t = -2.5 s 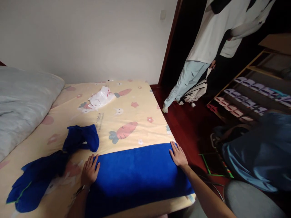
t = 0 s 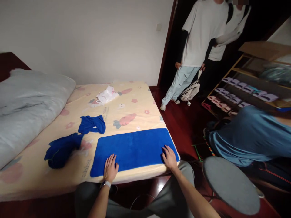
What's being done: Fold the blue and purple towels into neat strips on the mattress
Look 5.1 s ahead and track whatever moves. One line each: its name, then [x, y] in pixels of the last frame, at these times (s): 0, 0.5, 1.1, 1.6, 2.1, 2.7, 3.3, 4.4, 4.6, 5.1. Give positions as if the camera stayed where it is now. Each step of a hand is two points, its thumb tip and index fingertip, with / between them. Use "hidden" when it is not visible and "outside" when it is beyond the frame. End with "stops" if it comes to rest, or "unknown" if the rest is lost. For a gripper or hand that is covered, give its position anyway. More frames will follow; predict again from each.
blue towel: [134, 150] [134, 150] [133, 151] [128, 152] [117, 159] [116, 161] [110, 149] [137, 150] [137, 146] [136, 143]
left hand: [116, 164]/[116, 156] [169, 167]/[170, 160] [180, 160]/[182, 160] [138, 159]/[141, 158] [96, 173]/[96, 171] [92, 177]/[93, 176] [82, 162]/[83, 161] [124, 130]/[122, 130] [124, 127]/[123, 127] [129, 141]/[131, 135]
right hand: [165, 153]/[163, 147] [173, 145]/[173, 145] [166, 129]/[165, 126] [138, 125]/[136, 126] [102, 136]/[101, 137] [99, 141]/[100, 141] [118, 125]/[119, 125] [148, 128]/[148, 129] [147, 125]/[147, 126] [138, 139]/[137, 133]

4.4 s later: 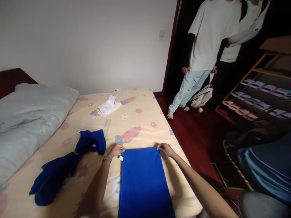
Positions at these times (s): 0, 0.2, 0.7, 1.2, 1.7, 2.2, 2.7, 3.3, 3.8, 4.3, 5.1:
blue towel: [144, 180] [144, 172] [142, 169] stops
left hand: [128, 151]/[125, 151] [127, 146]/[126, 146] [133, 166]/[136, 157] [125, 198]/[122, 186] [138, 174]/[136, 163] [136, 156]/[134, 147] [132, 151]/[130, 144] [124, 193]/[128, 183] [120, 203]/[126, 193] [119, 198]/[126, 190] [121, 195]/[122, 195]
right hand: [157, 148]/[157, 149] [156, 142]/[156, 143] [145, 164]/[144, 154] [160, 188]/[161, 174] [143, 169]/[145, 158] [143, 153]/[145, 145] [144, 148]/[146, 141] [166, 190]/[159, 180] [171, 200]/[163, 191] [171, 194]/[163, 186] [171, 191]/[167, 189]

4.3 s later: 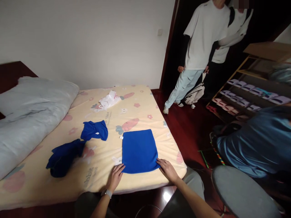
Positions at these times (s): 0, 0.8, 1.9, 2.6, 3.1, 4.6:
left hand: [121, 171]/[126, 165] [122, 168]/[123, 169] [120, 163]/[120, 162] [135, 167]/[135, 157] [130, 168]/[127, 157] [117, 170]/[125, 165]
right hand: [161, 167]/[155, 161] [161, 163]/[158, 163] [159, 157]/[159, 158] [135, 167]/[135, 157] [153, 161]/[153, 151] [161, 165]/[156, 160]

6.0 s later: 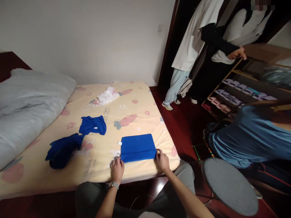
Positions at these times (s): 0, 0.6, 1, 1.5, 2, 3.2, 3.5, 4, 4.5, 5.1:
left hand: [121, 160]/[121, 158] [137, 163]/[138, 154] [129, 163]/[128, 153] [127, 164]/[125, 153] [135, 161]/[135, 151] [121, 155]/[122, 152] [121, 154]/[122, 156] [122, 155]/[123, 150] [123, 157]/[125, 148] [129, 159]/[128, 149]
right hand: [158, 153]/[157, 150] [140, 162]/[137, 153] [145, 159]/[145, 149] [151, 158]/[151, 148] [143, 158]/[143, 149] [156, 150]/[154, 149] [156, 149]/[155, 151] [156, 148]/[155, 144] [154, 151]/[152, 144] [146, 156]/[145, 146]

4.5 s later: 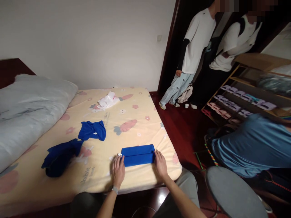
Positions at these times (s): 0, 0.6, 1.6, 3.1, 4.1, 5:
left hand: [123, 165]/[125, 155] [129, 167]/[128, 156] [122, 161]/[124, 156] [125, 160]/[125, 151] [122, 154]/[122, 156] [136, 165]/[138, 155]
right hand: [155, 159]/[153, 151] [146, 164]/[145, 154] [156, 157]/[153, 153] [152, 157]/[150, 147] [157, 150]/[157, 153] [143, 163]/[141, 154]

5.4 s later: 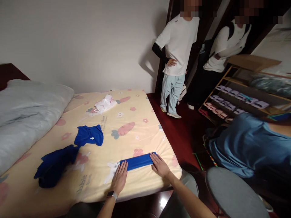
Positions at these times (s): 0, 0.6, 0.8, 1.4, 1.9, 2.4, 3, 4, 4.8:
blue towel: [138, 161] [138, 161] [140, 160] [147, 134] [147, 127] stops
blue towel: [89, 136] [89, 136] [89, 136] [89, 136] [89, 136] [89, 136] [89, 136] [94, 139] [113, 165]
left hand: [127, 172]/[128, 163] [125, 169]/[127, 163] [124, 163]/[126, 159] [134, 130]/[134, 132] [142, 130]/[143, 125] [137, 139]/[136, 132] [100, 182]/[99, 174] [106, 152]/[107, 151] [140, 196]/[140, 184]
right hand: [153, 165]/[150, 155] [156, 161]/[152, 154] [158, 157]/[155, 153] [161, 130]/[161, 130] [154, 126]/[154, 122] [162, 130]/[164, 128] [160, 164]/[159, 156] [159, 164]/[159, 156] [145, 192]/[138, 187]

